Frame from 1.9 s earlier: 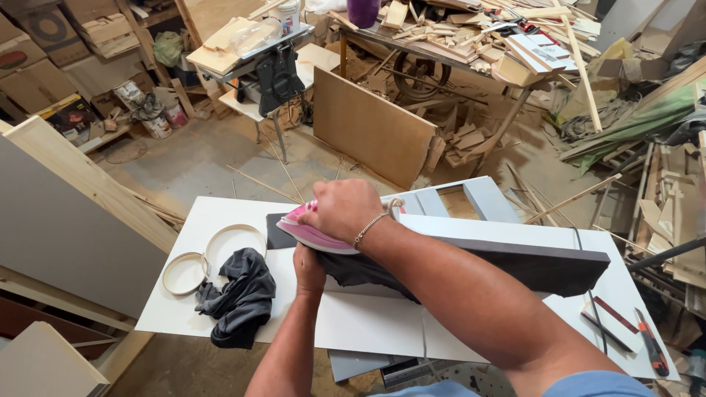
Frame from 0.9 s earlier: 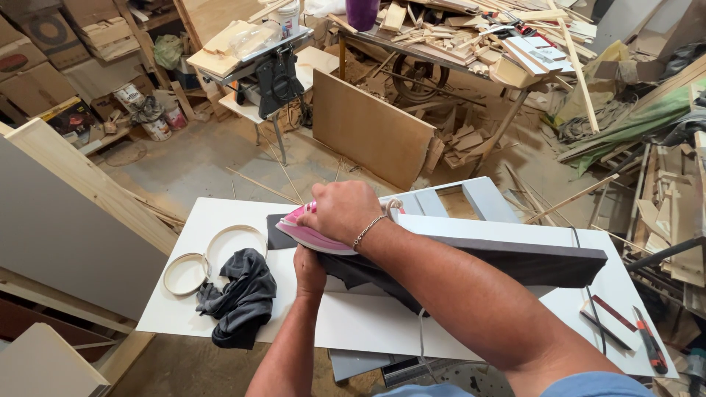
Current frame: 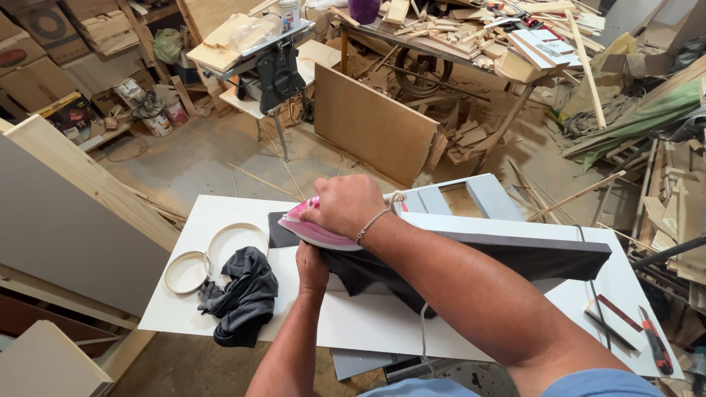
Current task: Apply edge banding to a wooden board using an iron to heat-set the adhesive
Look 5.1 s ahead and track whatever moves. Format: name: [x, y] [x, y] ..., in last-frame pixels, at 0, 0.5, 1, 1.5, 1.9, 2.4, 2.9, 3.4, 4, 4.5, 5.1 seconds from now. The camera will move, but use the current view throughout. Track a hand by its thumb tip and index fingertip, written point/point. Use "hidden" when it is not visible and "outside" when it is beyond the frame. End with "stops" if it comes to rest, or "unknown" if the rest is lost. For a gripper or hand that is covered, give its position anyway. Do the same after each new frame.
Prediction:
pink and white clothes iron: [323, 226] [322, 228] [321, 234] [327, 231] [402, 232] [431, 231] [345, 234] [345, 238] [502, 241] stops
board draped in dark cloth: [455, 262] [452, 258] [453, 262] [455, 259] [439, 260] [444, 268] [443, 275] [445, 280] [440, 264] stops
left hand: [314, 245]/[322, 227] [313, 245]/[322, 225] [311, 245]/[321, 226] [313, 247]/[323, 229] [314, 249]/[322, 244] [317, 252]/[325, 249] [316, 248]/[326, 242] [316, 250]/[326, 237] [316, 250]/[326, 241] [305, 247]/[296, 220] [323, 244]/[321, 232]
right hand: [297, 214]/[330, 199] [295, 218]/[327, 202] [295, 224]/[327, 207] [307, 227]/[332, 206] [382, 234]/[404, 212] [408, 226]/[427, 208] [320, 232]/[345, 211] [315, 235]/[343, 216] [482, 235]/[501, 221] [481, 234]/[497, 218] [481, 235]/[495, 219]

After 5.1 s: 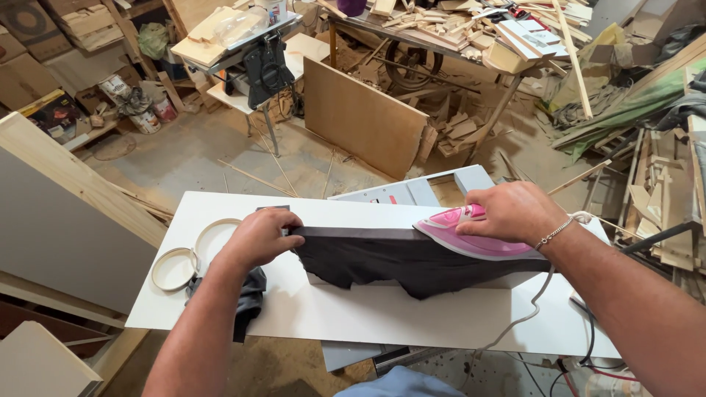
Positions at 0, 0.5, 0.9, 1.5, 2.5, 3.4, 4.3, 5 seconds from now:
pink and white clothes iron: [477, 235] [433, 230] [508, 235] [490, 234] [581, 241] [585, 245] [581, 242] [578, 238]
board draped in dark cloth: [419, 260] [429, 264] [426, 264] [416, 269] [430, 263] stops
left hand: [302, 241]/[300, 229] [361, 252]/[358, 216] [362, 254]/[356, 224] [425, 252]/[413, 227] [425, 259]/[413, 233] [427, 266]/[414, 242] [429, 260]/[414, 236] [429, 257]/[416, 232]
right hand: [457, 229]/[472, 212] [414, 228]/[431, 209] [492, 239]/[500, 217] [468, 225]/[492, 217] [567, 218]/[590, 224] [566, 221]/[589, 227] [566, 216]/[592, 226] [564, 212]/[589, 219]

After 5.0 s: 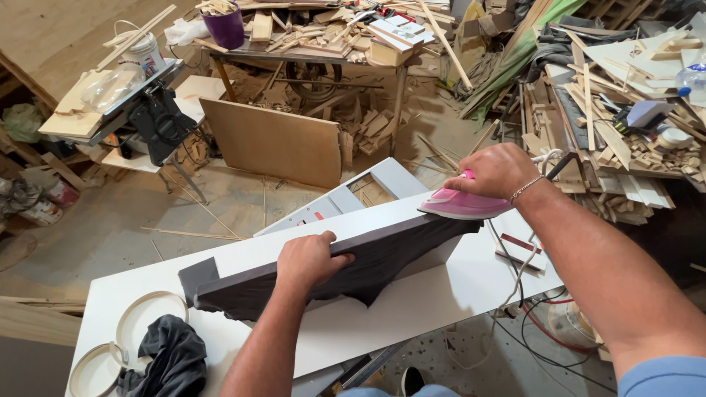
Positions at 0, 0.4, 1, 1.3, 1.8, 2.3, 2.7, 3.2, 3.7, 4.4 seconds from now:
pink and white clothes iron: [467, 200] [466, 199] [465, 198] [464, 197] [464, 197] [435, 207] [435, 208] [421, 214] [402, 222] [467, 204]
right hand: [446, 182]/[471, 180] [446, 181]/[472, 180] [445, 179]/[470, 179] [444, 179]/[469, 178] [444, 179]/[470, 177] [409, 194]/[439, 189] [412, 198]/[439, 191] [396, 204]/[424, 196] [375, 210]/[405, 201] [442, 189]/[468, 187]

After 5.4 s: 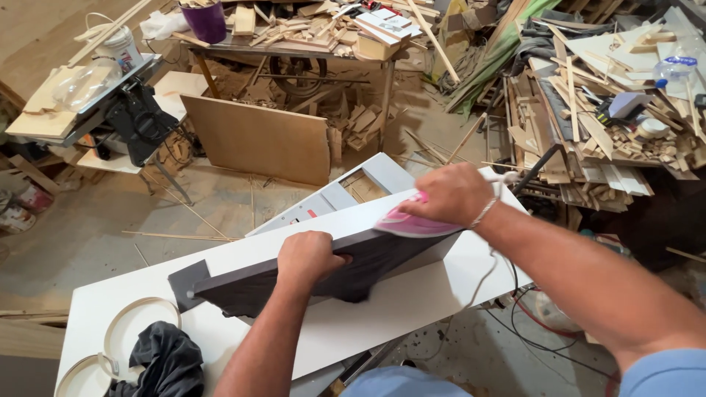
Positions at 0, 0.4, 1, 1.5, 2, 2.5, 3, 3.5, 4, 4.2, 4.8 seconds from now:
pink and white clothes iron: [420, 217] [450, 210] [415, 218] [384, 226] [341, 237] [333, 238] [356, 228] [315, 241] [337, 239] [340, 239] [320, 240]
board draped in dark cloth: [353, 267] [352, 267] [348, 266] [348, 266] [348, 272] [347, 270] [349, 265] [355, 264] [354, 265] [356, 264] [364, 254]
left hand: [337, 261]/[325, 251] [336, 261]/[324, 251] [338, 260]/[325, 247] [266, 280]/[254, 266] [266, 281]/[253, 269] [273, 283]/[255, 272] [267, 284]/[256, 271] [266, 277]/[253, 267] [264, 284]/[255, 272] stops
right hand: [401, 209]/[430, 199] [432, 200]/[462, 193] [392, 209]/[423, 197] [355, 217]/[388, 205] [307, 228]/[340, 215] [301, 229]/[330, 213] [320, 219]/[352, 206] [287, 237]/[318, 220] [309, 233]/[342, 216] [310, 233]/[341, 216] [282, 237]/[316, 220]

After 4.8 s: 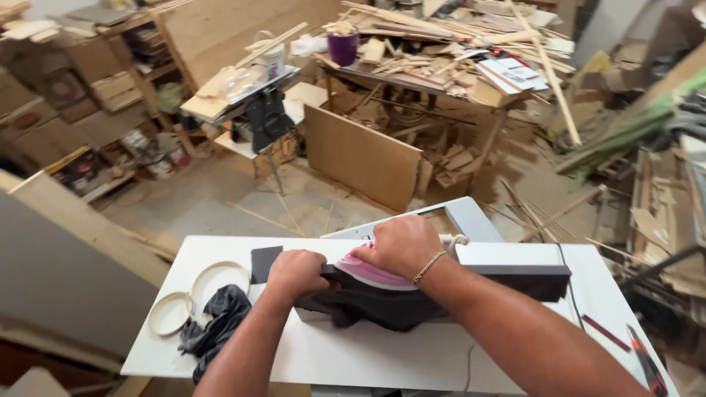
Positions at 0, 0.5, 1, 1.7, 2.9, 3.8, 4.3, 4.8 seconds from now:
pink and white clothes iron: [384, 267] [382, 267] [337, 271] [264, 271] [293, 267] [283, 275] [331, 270] [275, 271]
board draped in dark cloth: [421, 296] [422, 293] [420, 297] [385, 298] [407, 295] [409, 294] [408, 300] [388, 296]
left hand: [322, 285]/[320, 273] [296, 289]/[287, 267] [317, 296]/[314, 285] [300, 294]/[301, 267] [310, 296]/[309, 289] [312, 298]/[314, 283] [314, 298]/[313, 289] [303, 295]/[305, 275]
right hand: [352, 253]/[386, 248] [353, 248]/[386, 245] [309, 255]/[346, 248] [235, 259]/[277, 250] [266, 257]/[306, 250] [256, 268]/[297, 257] [306, 260]/[345, 255] [249, 261]/[291, 253]

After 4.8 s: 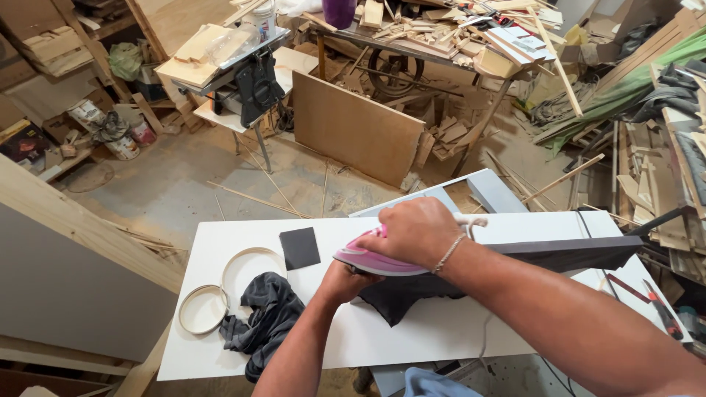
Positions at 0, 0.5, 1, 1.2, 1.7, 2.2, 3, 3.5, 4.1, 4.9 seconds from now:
pink and white clothes iron: [382, 253] [367, 258] [492, 248] [459, 250] [353, 254] [448, 249] [407, 250] [415, 246] [537, 240] [595, 239]
left hand: [393, 276]/[385, 254] [387, 276]/[382, 253] [384, 279]/[378, 272] [383, 280]/[378, 272] [393, 270]/[385, 249] [380, 279]/[375, 272] [380, 277]/[376, 267] [379, 276]/[374, 269] [377, 269]/[360, 225] [435, 273]/[419, 233]
right hand: [357, 244]/[390, 232] [341, 251]/[374, 235] [473, 239]/[503, 231] [439, 241]/[474, 232] [325, 247]/[360, 232] [429, 242]/[460, 230] [382, 241]/[419, 232] [392, 236]/[421, 225] [514, 228]/[554, 225] [575, 226]/[599, 223]

